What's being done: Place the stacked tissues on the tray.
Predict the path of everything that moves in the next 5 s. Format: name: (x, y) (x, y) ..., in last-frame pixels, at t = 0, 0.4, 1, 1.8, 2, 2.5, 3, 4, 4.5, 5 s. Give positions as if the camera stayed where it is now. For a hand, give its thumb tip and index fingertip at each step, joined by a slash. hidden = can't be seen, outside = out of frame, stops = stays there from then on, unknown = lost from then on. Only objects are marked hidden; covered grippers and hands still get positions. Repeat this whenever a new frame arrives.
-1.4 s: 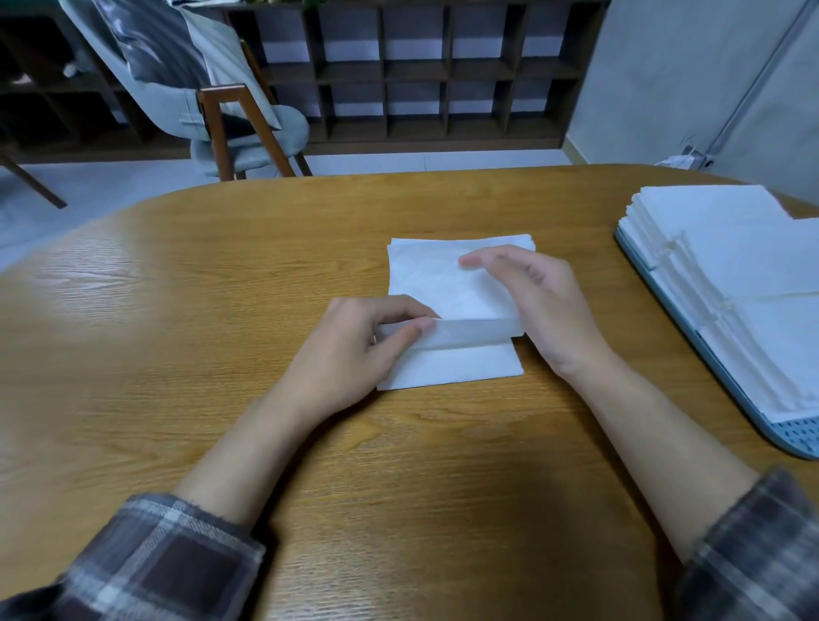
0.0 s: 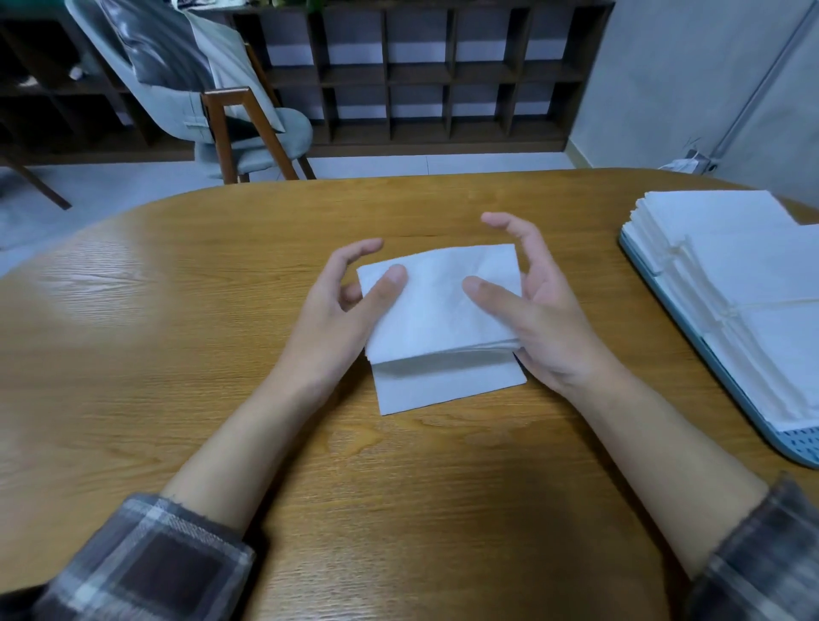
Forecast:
stack of white tissues: (442, 305) (445, 305) (469, 286) (466, 286) (460, 279) (456, 291) (443, 304) (471, 281) (457, 275) (449, 307)
white tissue: (449, 379) (449, 379) (468, 360) (464, 353) (451, 330) (432, 312) hidden hidden hidden hidden
white tissue: hidden hidden hidden (441, 392) (441, 392) (441, 392) (441, 392) (441, 392) (445, 353) (436, 311)
left hand: (402, 274)/(387, 241) (419, 313)/(397, 242) (458, 394)/(458, 386) (438, 371)/(442, 376) (425, 328)/(426, 332) (412, 296)/(401, 263) (413, 300)/(390, 258) (431, 340)/(418, 300) (433, 327)/(427, 329) (401, 294)/(406, 279)
right hand: (464, 287)/(480, 226) (467, 304)/(453, 285) (491, 286)/(477, 265) (489, 275)/(472, 266) (491, 256)/(468, 270) (472, 280)/(465, 286) (461, 290)/(459, 257) (493, 288)/(475, 259) (485, 256)/(463, 269) (472, 277)/(463, 277)

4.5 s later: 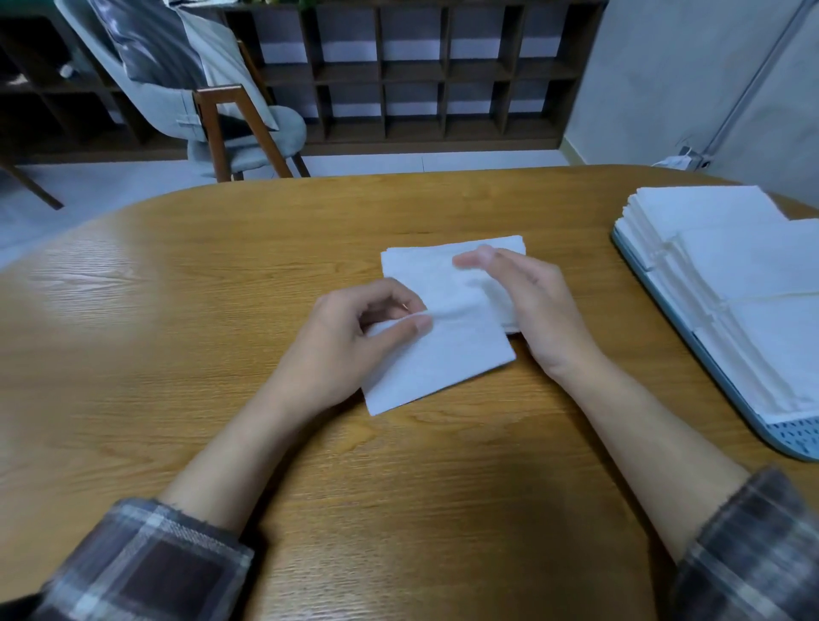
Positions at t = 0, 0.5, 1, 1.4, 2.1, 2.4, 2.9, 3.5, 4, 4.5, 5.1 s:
stack of white tissues: (450, 271) (442, 304) (433, 306) (431, 310) (435, 289) (431, 294) (433, 309) (602, 308) outside (757, 185) (724, 200)
white tissue: (438, 350) (429, 308) hidden hidden hidden hidden hidden hidden hidden hidden hidden
left hand: (426, 324)/(420, 326) (394, 291)/(399, 276) (394, 298)/(404, 282) (393, 297)/(401, 279) (415, 296)/(399, 247) (426, 309)/(387, 252) (399, 299)/(376, 252) (553, 314)/(551, 287) (755, 261)/(745, 217) (713, 192)/(694, 161) (681, 211)/(659, 188)
right hand: (477, 252)/(456, 266) (465, 273)/(456, 273) (458, 269)/(447, 241) (445, 286)/(460, 222) (453, 299)/(474, 218) (434, 303)/(459, 227) (452, 295)/(480, 226) (638, 317)/(639, 259) outside (787, 198)/(800, 154) (757, 209)/(753, 179)

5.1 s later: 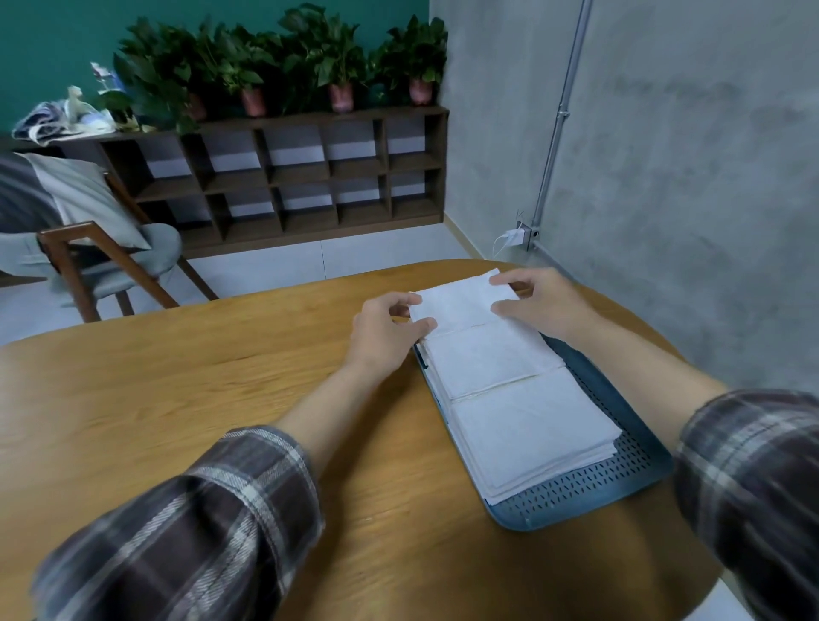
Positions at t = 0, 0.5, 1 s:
left hand: (432, 317)/(419, 298) (481, 342)/(442, 298) (470, 339)/(441, 302)
right hand: (491, 305)/(487, 281) (479, 319)/(470, 292) (477, 318)/(468, 290)

